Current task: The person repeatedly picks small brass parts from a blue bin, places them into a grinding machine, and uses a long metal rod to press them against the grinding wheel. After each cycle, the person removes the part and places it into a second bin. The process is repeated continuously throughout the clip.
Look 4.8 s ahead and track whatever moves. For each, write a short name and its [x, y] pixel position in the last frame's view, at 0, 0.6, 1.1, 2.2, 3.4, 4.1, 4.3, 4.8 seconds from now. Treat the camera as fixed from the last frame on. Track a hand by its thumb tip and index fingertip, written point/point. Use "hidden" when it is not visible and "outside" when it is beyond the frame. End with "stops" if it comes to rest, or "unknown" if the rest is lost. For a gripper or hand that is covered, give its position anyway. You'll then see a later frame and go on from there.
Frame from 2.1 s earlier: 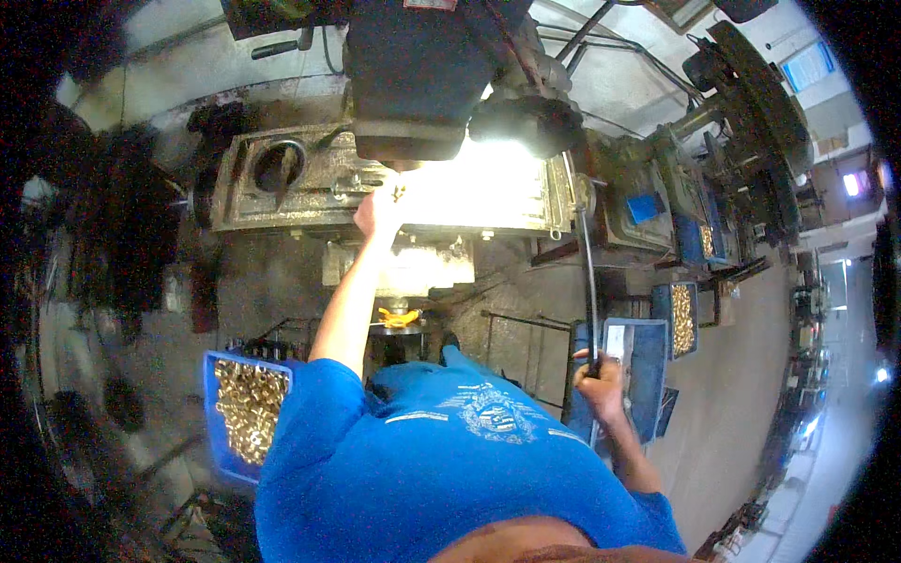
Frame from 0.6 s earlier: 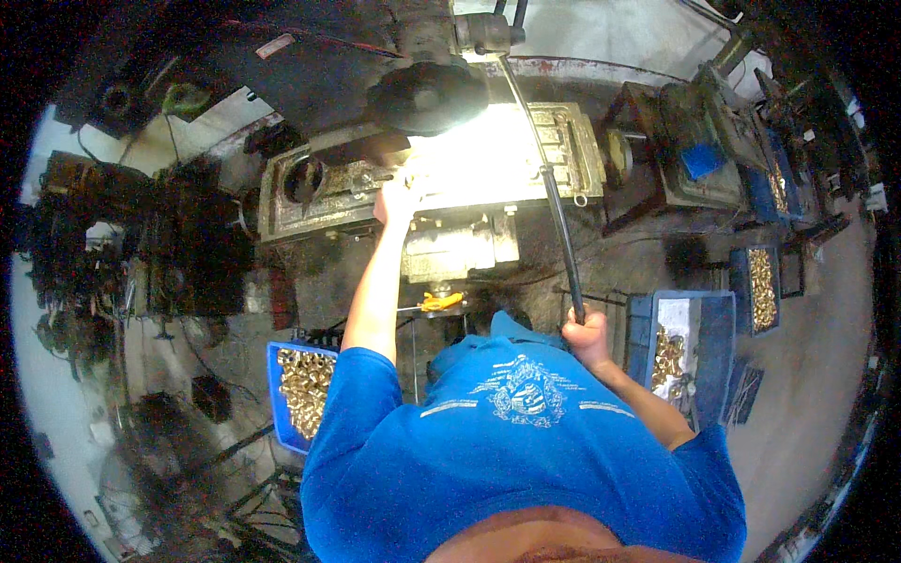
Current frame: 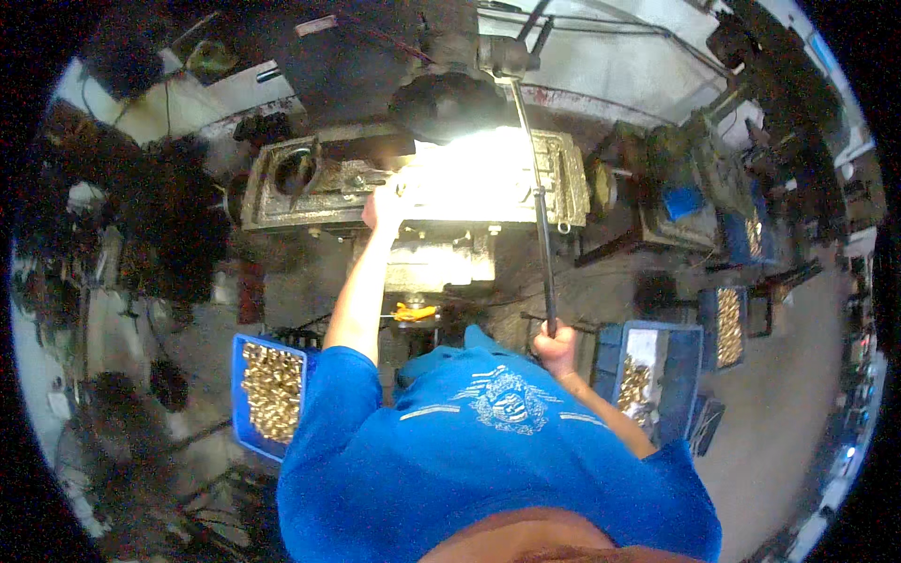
right hand: [539, 339]/[547, 339] [542, 330]/[549, 337] [540, 328]/[549, 332] [539, 325]/[546, 326] stops

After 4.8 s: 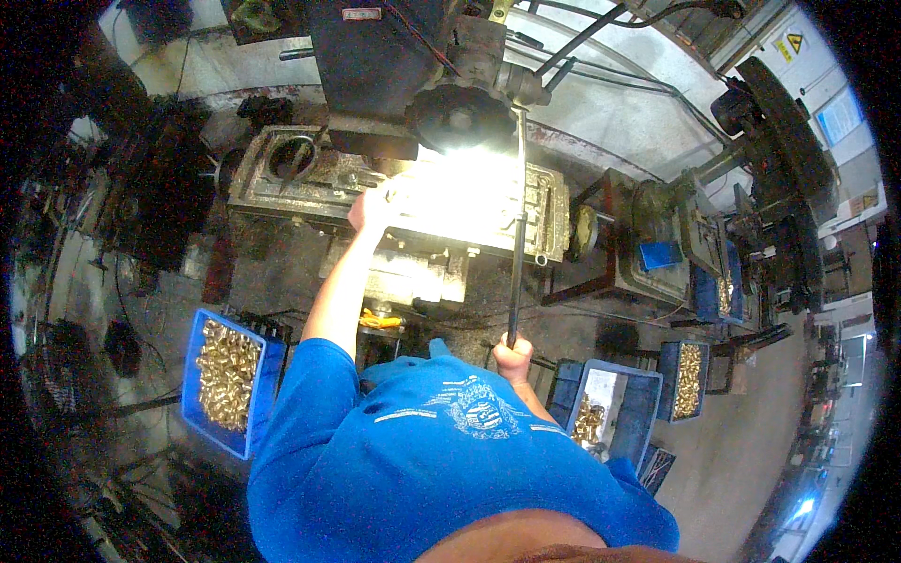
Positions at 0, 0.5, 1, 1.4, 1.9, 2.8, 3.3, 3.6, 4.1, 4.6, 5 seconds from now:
long metal lever with black handle: [520, 235] [520, 234] [519, 234] [519, 235] [519, 234] [517, 235] [531, 246] [570, 220] [709, 126] stops
small brass fitting: [390, 194] [391, 194] [390, 195] [390, 195] [390, 195] [391, 195] [392, 197] [394, 197] [393, 195] [427, 234] [456, 269]
left hand: [408, 197]/[386, 202] [407, 196]/[388, 205] [407, 197]/[387, 204] [406, 196]/[388, 203] [407, 197]/[387, 207] [407, 197]/[386, 203] [406, 198]/[387, 198] [406, 198]/[392, 198] [405, 197]/[393, 196] [402, 192]/[397, 191] [458, 268]/[453, 262]
right hand: [500, 345]/[506, 352] [498, 347]/[505, 351] [497, 347]/[504, 350] [498, 346]/[503, 349] [497, 345]/[506, 351] [497, 337]/[505, 346] [518, 379]/[521, 382] [671, 454]/[650, 423] [592, 416]/[576, 398] [568, 419]/[562, 396] [532, 373]/[525, 359]

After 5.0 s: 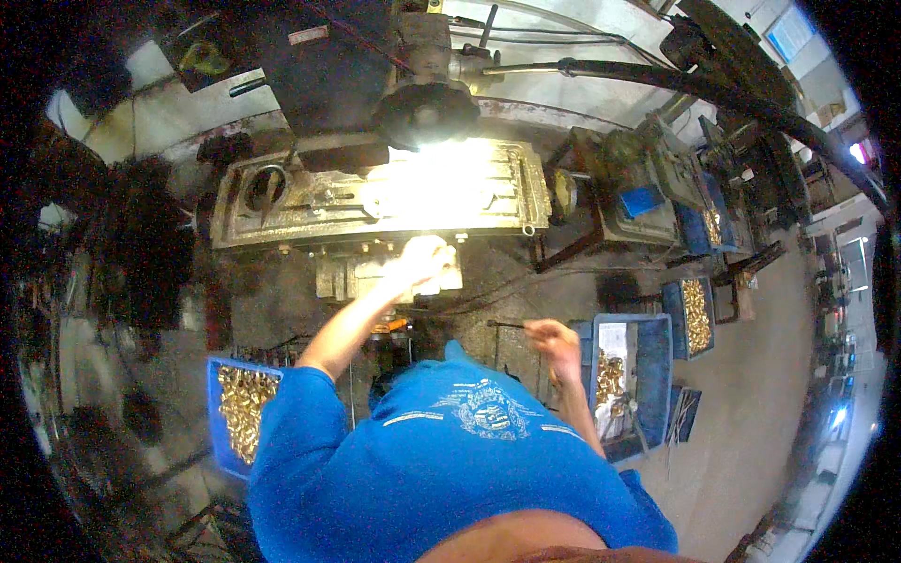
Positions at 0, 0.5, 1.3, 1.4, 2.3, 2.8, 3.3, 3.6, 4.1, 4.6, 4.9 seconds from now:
small brass fitting: [448, 258] [531, 320] hidden hidden hidden hidden hidden hidden hidden hidden hidden
small brass fitting: hidden hidden hidden hidden hidden hidden hidden hidden hidden [235, 384] [323, 295]
yellow tool with thin metal tip: [393, 324] [399, 321] [411, 315] [416, 313] [429, 235] [411, 305] [401, 314] [383, 320] stops
left hand: [450, 257]/[444, 252] [469, 303]/[466, 291] [390, 319]/[382, 316] [395, 317]/[386, 314] [324, 292]/[326, 285] [399, 312]/[409, 287] [380, 316]/[377, 314] [346, 312]/[343, 307] [244, 403]/[234, 404] [243, 383]/[239, 388] [333, 303]/[322, 306]
right hand: [545, 340]/[534, 328] [544, 327]/[536, 313] [514, 330]/[510, 303] [491, 328]/[483, 298] [431, 242]/[432, 234] [417, 323]/[384, 293] [476, 345]/[464, 336] [485, 320]/[469, 312] [473, 311]/[460, 303] [474, 318]/[460, 311] [380, 301]/[363, 278]

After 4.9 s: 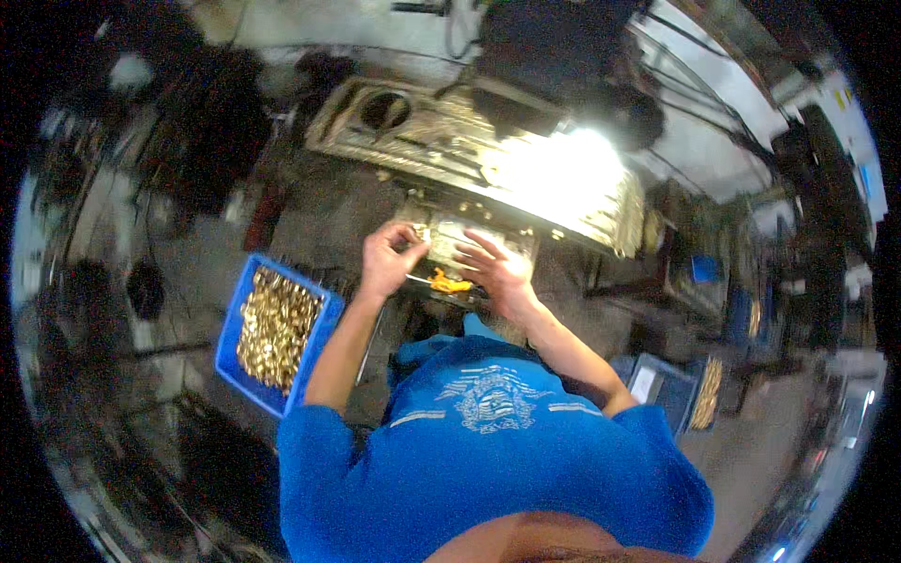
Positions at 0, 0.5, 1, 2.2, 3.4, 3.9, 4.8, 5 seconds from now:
long metal lever with black handle: [791, 177] [791, 177] [791, 177] [791, 177] [616, 245] [601, 242] [592, 234] [590, 233]
small brass fitting: [420, 234] [509, 253] [508, 233] [498, 170] [483, 167] stops
left hand: [425, 246]/[413, 244] [500, 259]/[502, 246] [508, 243]/[509, 231] [509, 178]/[487, 176] [495, 172]/[481, 164] stops
right hand: [481, 262]/[466, 234] [527, 273]/[514, 243] [534, 263]/[540, 236] [810, 405]/[863, 370] [587, 373]/[597, 373] [578, 363]/[587, 369] [567, 347]/[573, 353] [567, 345]/[572, 351]

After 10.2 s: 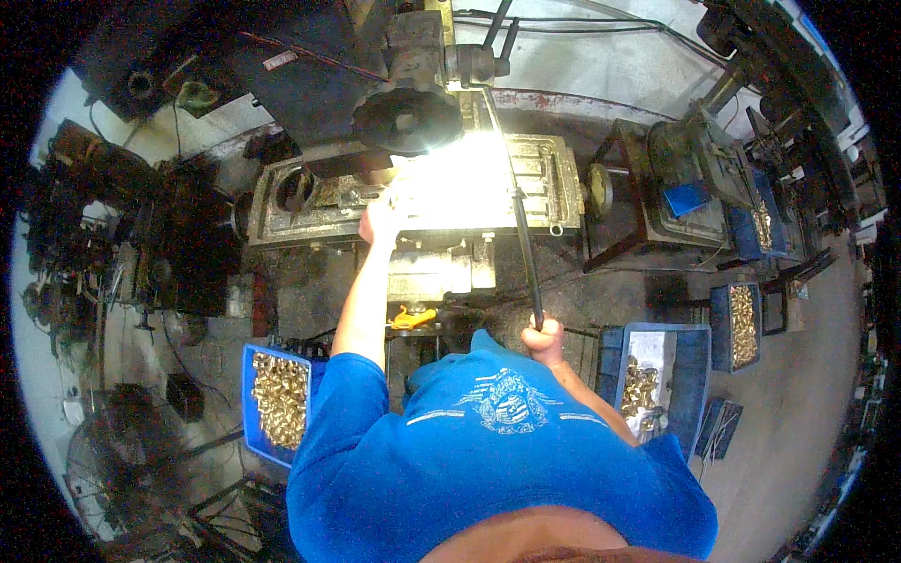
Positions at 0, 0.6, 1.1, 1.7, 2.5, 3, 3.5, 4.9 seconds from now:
long metal lever with black handle: [521, 214] [521, 215] [519, 215] [519, 214] [518, 214] [519, 213] [537, 229] [719, 60]
small brass fitting: [393, 204] [394, 204] [392, 204] [393, 204] [392, 204] [393, 203] [396, 201] [466, 261]
left hand: [405, 198]/[388, 212] [407, 199]/[391, 211] [405, 199]/[390, 203] [406, 199]/[391, 201] [403, 200]/[388, 208] [406, 199]/[390, 211] [411, 198]/[394, 211] [467, 255]/[469, 254]
right hand: [532, 329]/[541, 336] [532, 328]/[541, 335] [532, 327]/[542, 335] [534, 325]/[539, 334] [530, 324]/[531, 325] [529, 320]/[529, 319] [543, 364]/[554, 366] [558, 346]/[550, 329]

